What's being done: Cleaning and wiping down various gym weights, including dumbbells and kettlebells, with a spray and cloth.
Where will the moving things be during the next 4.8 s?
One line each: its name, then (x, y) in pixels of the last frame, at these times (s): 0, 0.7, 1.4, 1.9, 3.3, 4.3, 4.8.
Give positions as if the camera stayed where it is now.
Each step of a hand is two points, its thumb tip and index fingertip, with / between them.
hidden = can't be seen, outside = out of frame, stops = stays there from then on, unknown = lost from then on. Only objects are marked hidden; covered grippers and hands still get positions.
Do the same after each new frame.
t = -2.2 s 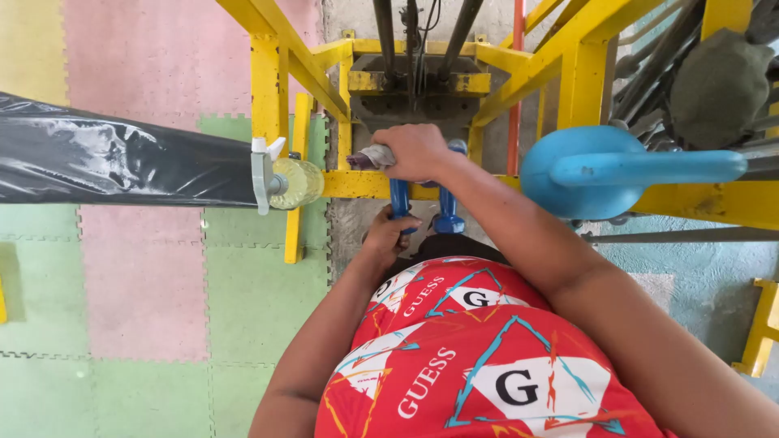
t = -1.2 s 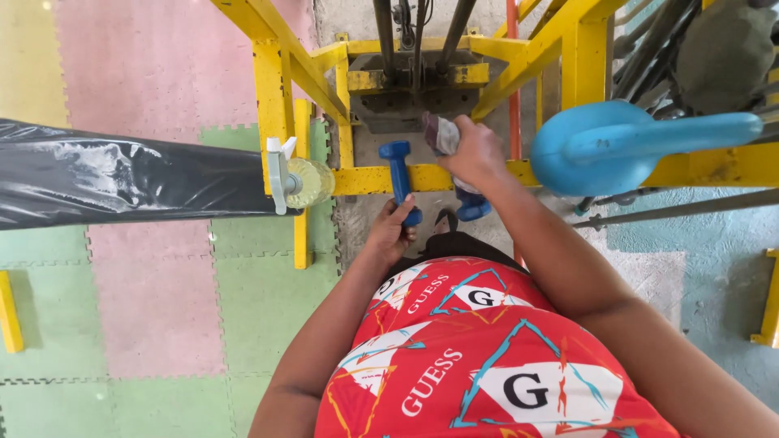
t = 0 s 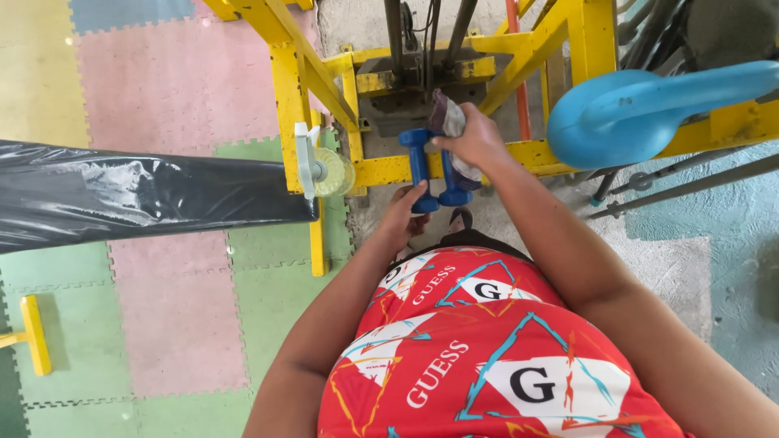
dark blue and grey cloth: (450, 124) (467, 118) (346, 120) (349, 94) (351, 146) (428, 136) (623, 130)
spray bottle with yellow liquid: (324, 170) (324, 170) (324, 170) (332, 186) (318, 205) (308, 171) (313, 177)
left hand: (422, 184)/(421, 191) (417, 198)/(409, 193) (338, 176)/(282, 157) (335, 184)/(312, 145) (322, 209)/(311, 180) (334, 177)/(275, 150) (450, 225)/(428, 211)
right hand: (435, 144)/(458, 111) (457, 133)/(475, 95) (343, 140)/(340, 103) (368, 79)/(344, 81) (375, 129)/(344, 126) (478, 122)/(436, 98) (755, 91)/(663, 51)

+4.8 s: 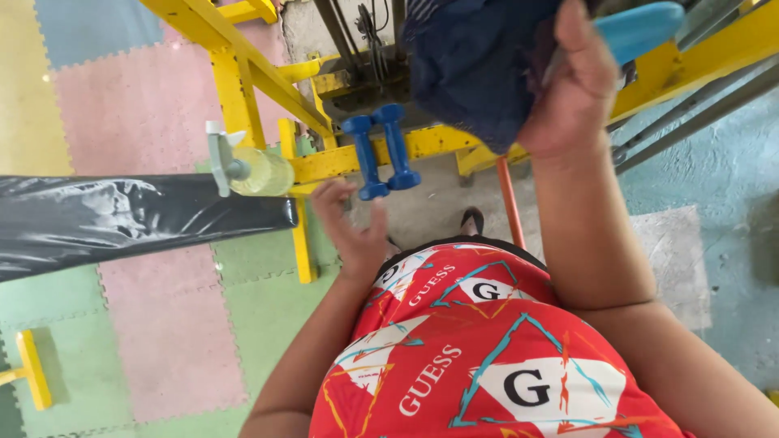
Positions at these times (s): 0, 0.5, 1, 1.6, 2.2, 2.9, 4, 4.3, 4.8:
dark blue and grey cloth: (477, 68) (634, 17) (615, 9) (598, 20) (465, 114) (622, 14) (484, 62) (504, 143) (508, 63)
light blue kettlebell: (621, 39) (618, 83) (632, 90) (579, 117) (539, 102) (548, 105) (549, 92) stops
left hand: (378, 201)/(350, 188) (582, 59)/(585, 19) (563, 75)/(557, 40) (523, 109)/(508, 67) (472, 119)/(467, 94) (507, 108)/(496, 96) (489, 117)/(467, 84) (492, 117)/(472, 91) (483, 120)/(467, 83)
right hand: (574, 5)/outside (628, 38)/outside (608, 36)/outside (591, 39)/(628, 2) (437, 126)/(441, 99) (622, 21)/(622, 5) (480, 94)/(487, 60) (514, 157)/(502, 137) (493, 109)/(496, 71)

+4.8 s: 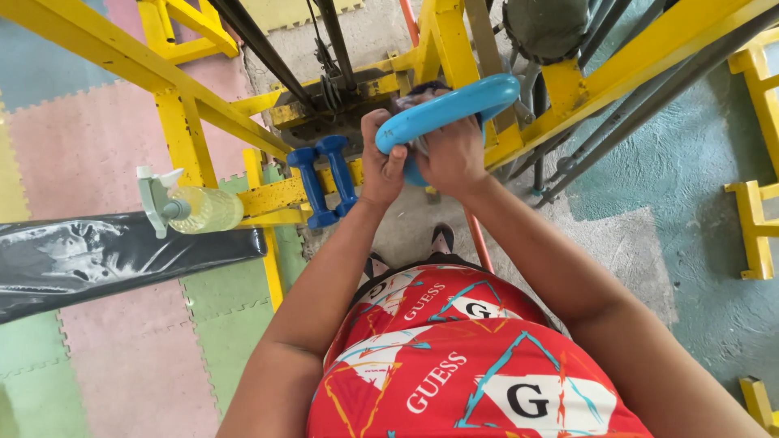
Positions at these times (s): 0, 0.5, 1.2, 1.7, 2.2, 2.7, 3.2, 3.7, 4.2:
dark blue and grey cloth: (421, 100) (439, 165) (530, 89) (474, 63) (362, 144) (456, 83) (499, 93) (515, 135) (471, 125)
light blue kettlebell: (443, 124) (442, 123) (434, 129) (434, 137) (460, 122) (435, 140) (433, 123) (441, 126) (446, 113)
left hand: (402, 152)/(391, 117) (406, 150)/(395, 118) (410, 144)/(397, 113) (409, 153)/(403, 122) (421, 149)/(396, 115) (408, 150)/(399, 117) (400, 85)/(385, 64) (478, 100)/(411, 41) (474, 99)/(434, 32)
right hand: (413, 141)/(411, 107) (444, 181)/(435, 160) (526, 87)/(524, 75) (464, 70)/(489, 56) (375, 156)/(363, 120) (456, 139)/(463, 84) (456, 134)/(484, 95) (494, 151)/(504, 117) (457, 159)/(463, 115)

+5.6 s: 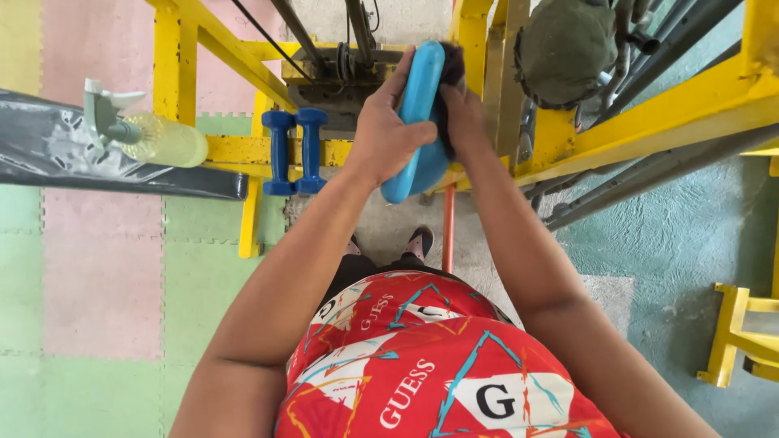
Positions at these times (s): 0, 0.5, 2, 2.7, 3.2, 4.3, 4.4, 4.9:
dark blue and grey cloth: (449, 88) (463, 117) (467, 172) (466, 111) (477, 173) (388, 103) (426, 159) (465, 154)
light blue kettlebell: (416, 131) (417, 135) (404, 154) (393, 158) (395, 164) (378, 149) (381, 150) (387, 152)
left hand: (428, 130)/(412, 45) (431, 130)/(402, 49) (433, 127)/(424, 84) (419, 177)/(402, 90) (420, 167)/(381, 103) (391, 155)/(379, 121) (392, 153)/(383, 117) (398, 141)/(396, 108)
right hand: (450, 84)/(438, 82) (446, 137)/(449, 125) (445, 201)/(455, 180) (455, 131)/(448, 119) (476, 177)/(467, 156) (357, 138)/(369, 126) (357, 147)/(371, 127) (433, 172)/(467, 151)

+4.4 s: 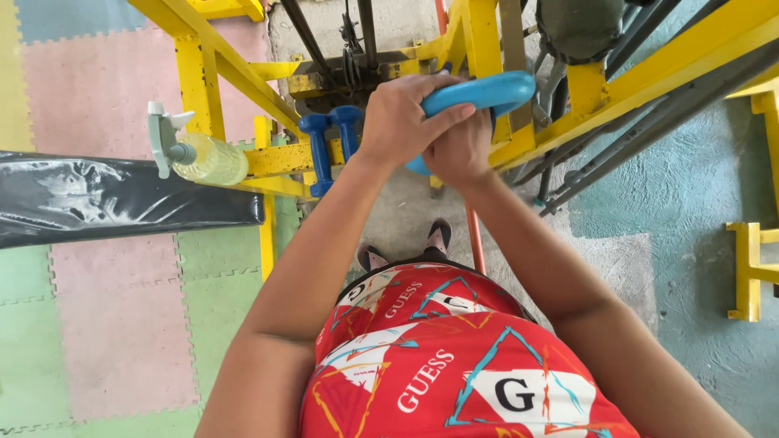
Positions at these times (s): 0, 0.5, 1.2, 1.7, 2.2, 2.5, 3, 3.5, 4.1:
dark blue and grey cloth: (487, 122) (507, 119) (461, 139) (415, 82) (481, 132) (484, 60) (489, 94) (502, 140) (455, 47)
light blue kettlebell: (458, 112) (458, 116) (460, 100) (459, 97) (448, 91) (447, 91) (465, 85) (464, 108) (463, 107)
left hand: (474, 111)/(453, 82) (472, 101)/(459, 74) (470, 105)/(458, 74) (473, 104)/(465, 52) (481, 98)/(465, 46) (480, 98)/(466, 41) (489, 116)/(482, 85) (496, 162)/(486, 90) (481, 161)/(487, 92)
right hand: (416, 123)/(428, 101) (479, 141)/(507, 116) (442, 147)/(448, 106) (425, 118)/(429, 105) (442, 169)/(469, 137) (477, 65)/(473, 60) (483, 112)/(487, 90) (483, 181)/(465, 172) (450, 79)/(443, 54)

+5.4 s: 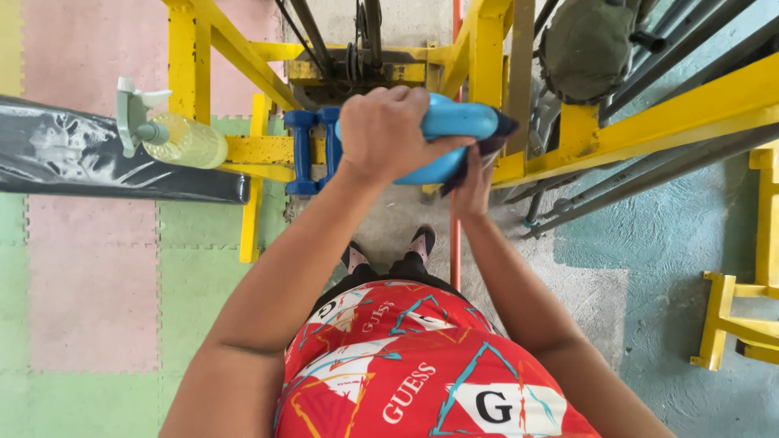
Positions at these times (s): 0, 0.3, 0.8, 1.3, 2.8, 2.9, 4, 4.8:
dark blue and grey cloth: (489, 144) (469, 144) (458, 120) (441, 179) (474, 150) (451, 170) (477, 178) (459, 117)
light blue kettlebell: (435, 137) (412, 134) (393, 132) (388, 130) (408, 132) (413, 133) (435, 145) (418, 132)
left hand: (469, 142)/(420, 111) (426, 144)/(378, 119) (390, 143)/(342, 118) (390, 129)/(340, 113) (435, 129)/(379, 104) (444, 132)/(389, 104) (485, 181)/(450, 118) (467, 116)/(353, 85)
right hand: (478, 150)/(477, 132) (471, 129)/(447, 120) (460, 109)/(440, 108) (458, 125)/(430, 128) (447, 172)/(473, 145) (422, 189)/(472, 162) (478, 193)/(485, 174) (482, 150)/(469, 123)

